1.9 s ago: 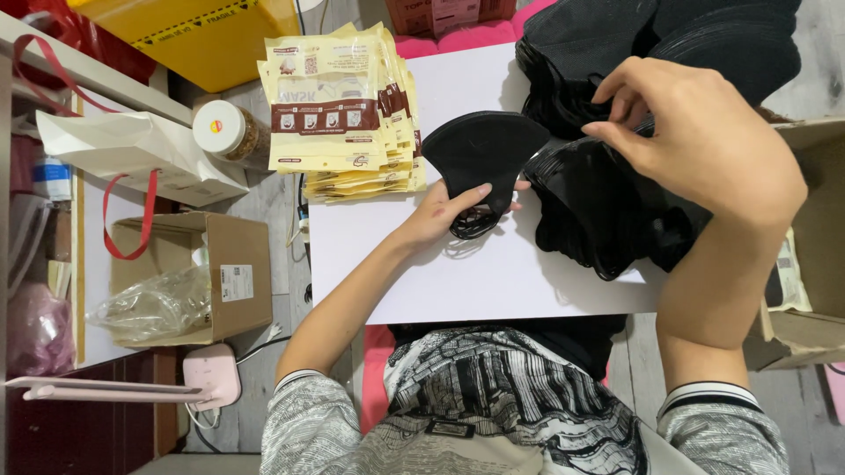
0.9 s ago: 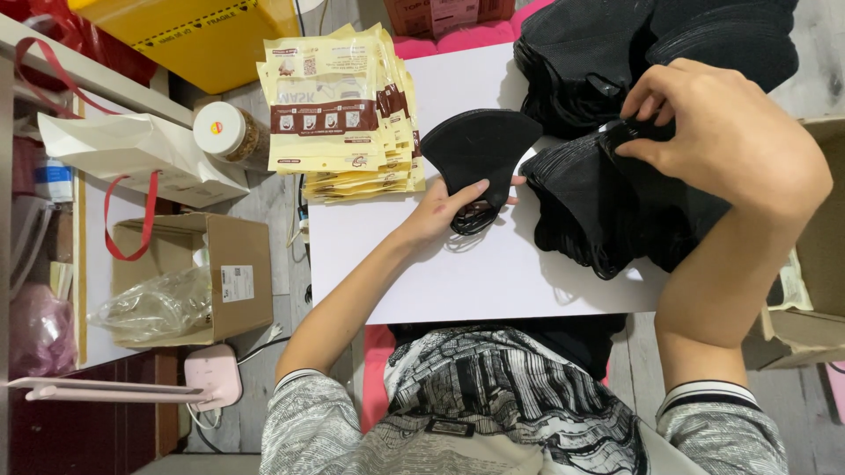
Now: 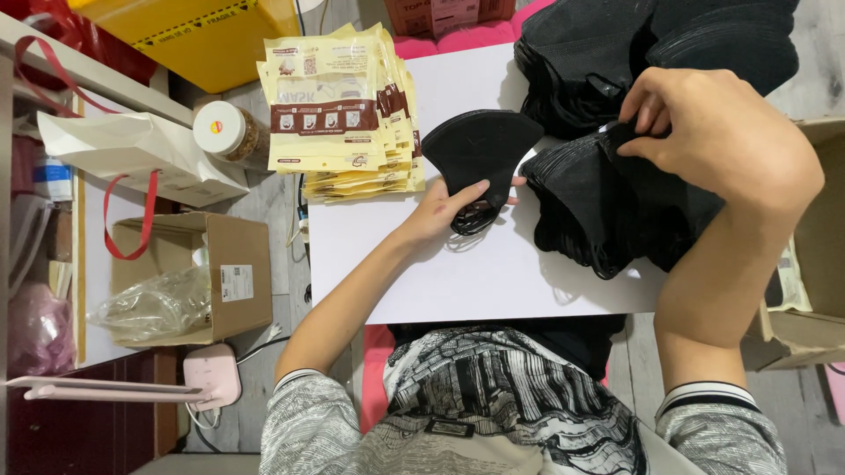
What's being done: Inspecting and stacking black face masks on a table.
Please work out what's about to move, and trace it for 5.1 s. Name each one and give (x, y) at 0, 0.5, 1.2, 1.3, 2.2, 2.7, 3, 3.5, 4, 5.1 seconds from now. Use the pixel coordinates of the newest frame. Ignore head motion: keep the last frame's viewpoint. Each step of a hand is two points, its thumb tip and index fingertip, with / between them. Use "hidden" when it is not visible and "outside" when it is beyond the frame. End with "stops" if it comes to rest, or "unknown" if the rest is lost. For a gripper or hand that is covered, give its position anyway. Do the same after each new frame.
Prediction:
black face mask: (669, 189) (669, 188) (668, 188) (668, 189) (673, 186) (676, 183) (683, 182) (689, 176) (689, 161) (669, 143)
right hand: (629, 154)/(633, 127) (627, 152)/(632, 123) (625, 152)/(632, 123) (626, 153)/(634, 125) (627, 143)/(638, 131) (631, 139)/(645, 120) (652, 153)/(653, 120) (658, 127)/(679, 123) (656, 95)/(672, 97) (668, 57)/(698, 96)

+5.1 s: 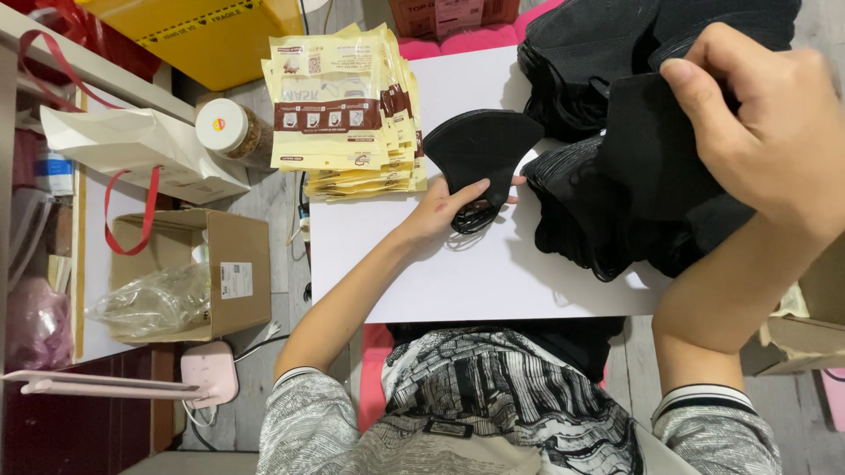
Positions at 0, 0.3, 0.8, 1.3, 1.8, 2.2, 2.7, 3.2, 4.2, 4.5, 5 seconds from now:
black face mask: (673, 148) (671, 144) (654, 152) (645, 156) (641, 157) (630, 165) (613, 176) stops
right hand: (673, 63)/(702, 102) (707, 78)/(699, 93) (689, 109)/(669, 92) (673, 108)/(656, 98) (669, 111)/(650, 97) (653, 115)/(625, 108) (613, 147)/(608, 126) (616, 138)/(624, 124) (618, 131)/(625, 119) (617, 131)/(625, 120) (619, 132)/(620, 126)

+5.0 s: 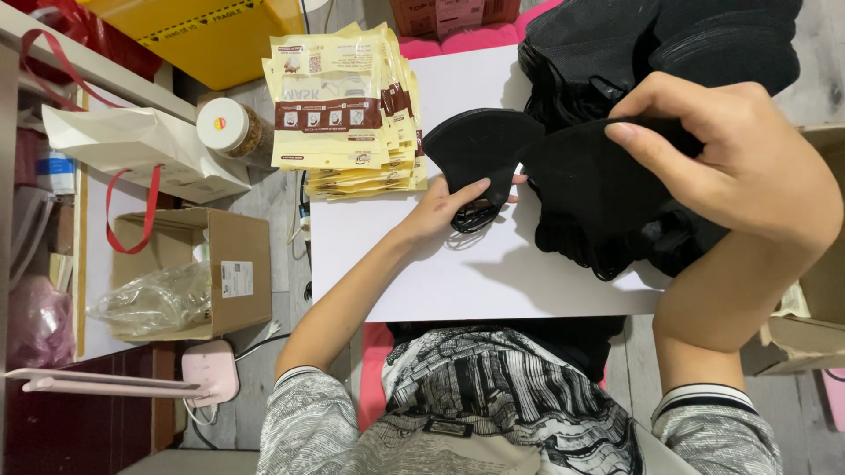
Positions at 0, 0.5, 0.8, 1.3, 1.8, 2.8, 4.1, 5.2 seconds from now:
black face mask: (606, 174) (594, 189) (588, 194) (580, 198) (576, 200) (566, 203) (559, 206) (559, 205)
left hand: (489, 182)/(515, 179) (486, 184)/(498, 185) (486, 184)/(498, 186) (486, 184)/(498, 187) (488, 184)/(499, 187) (486, 183)/(497, 181) stops
right hand: (618, 133)/(619, 126) (608, 151)/(599, 148) (603, 158)/(595, 154) (596, 165)/(591, 161) (592, 167)/(587, 163) (581, 175)/(573, 169) (575, 178)/(569, 175) (574, 176)/(569, 173)

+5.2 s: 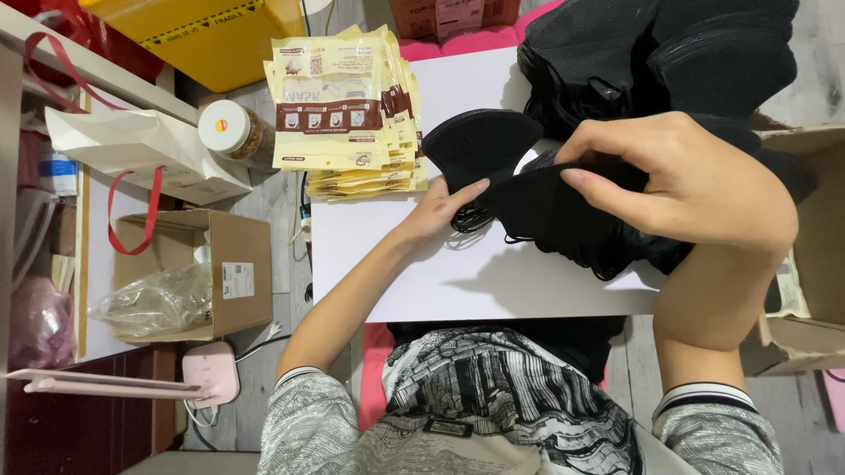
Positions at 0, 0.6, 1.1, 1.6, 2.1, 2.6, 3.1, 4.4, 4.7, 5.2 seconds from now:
small stack of black face masks: (481, 154) (480, 155) (481, 154) (479, 154) (478, 151) (477, 158) (479, 169) stops
black face mask: (556, 206) (552, 208) (522, 230) (497, 240) (483, 209) (480, 179) stops
left hand: (485, 183)/(495, 181) (485, 184)/(497, 180) (490, 183)/(512, 175) (484, 183)/(492, 175) (488, 183)/(500, 167) (476, 183)/(499, 166) (477, 200)/(514, 180) (475, 215)/(494, 180) (487, 210)/(507, 186) (489, 201)/(513, 191)
right hand: (570, 177)/(565, 174) (569, 179)/(561, 174) (541, 207)/(523, 199) (515, 224)/(499, 212) (504, 192)/(521, 180) (505, 160)/(529, 150) (503, 153)/(538, 141) (504, 156)/(522, 139) stops

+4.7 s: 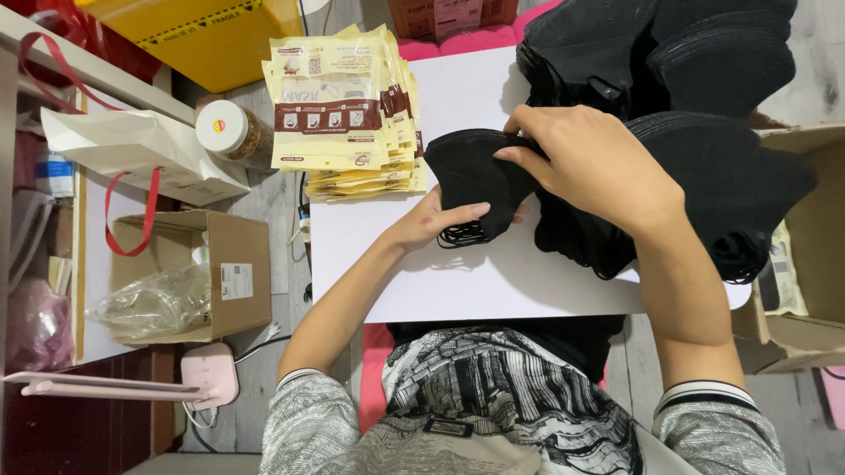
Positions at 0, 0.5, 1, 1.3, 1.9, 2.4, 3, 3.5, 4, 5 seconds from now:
small stack of black face masks: (481, 174) (482, 172) (481, 172) (480, 170) (480, 169) (480, 170) (481, 168) (478, 158) (474, 155) (466, 148)
black face mask: (482, 179) (483, 177) (483, 176) (482, 174) (482, 171) (482, 172) (483, 170) (478, 158) (474, 155) (466, 148)
black face mask: (726, 181) (726, 181) (726, 181) (726, 181) (726, 181) (726, 181) (726, 181) hidden hidden (691, 186)
left hand: (487, 210)/(506, 185) (489, 201)/(512, 190) (488, 198)/(513, 187) (487, 195)/(512, 185) (487, 192)/(509, 178) (487, 200)/(510, 184) (490, 198)/(512, 185) (485, 182)/(509, 169) (484, 178)/(507, 165) (476, 170)/(497, 154)
right hand: (503, 154)/(524, 139) (506, 154)/(523, 136) (511, 157)/(530, 136) (512, 158)/(530, 133) (514, 160)/(530, 135) (517, 158)/(533, 140) (523, 156)/(538, 138) (573, 133)/(584, 105) (609, 135)/(619, 125) (649, 143)/(653, 114)

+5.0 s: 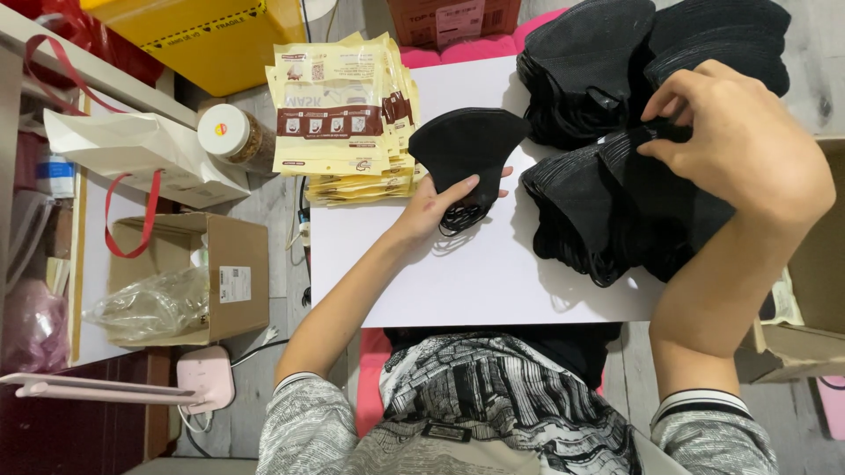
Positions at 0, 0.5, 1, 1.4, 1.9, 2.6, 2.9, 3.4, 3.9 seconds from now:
right hand: (647, 152)/(652, 124) (652, 158)/(654, 137) (652, 155)/(653, 136) (654, 157)/(652, 130) (660, 160)/(651, 130) (660, 153)/(660, 148) (664, 146)/(665, 143) (664, 136)/(670, 135) (665, 124)/(669, 123)

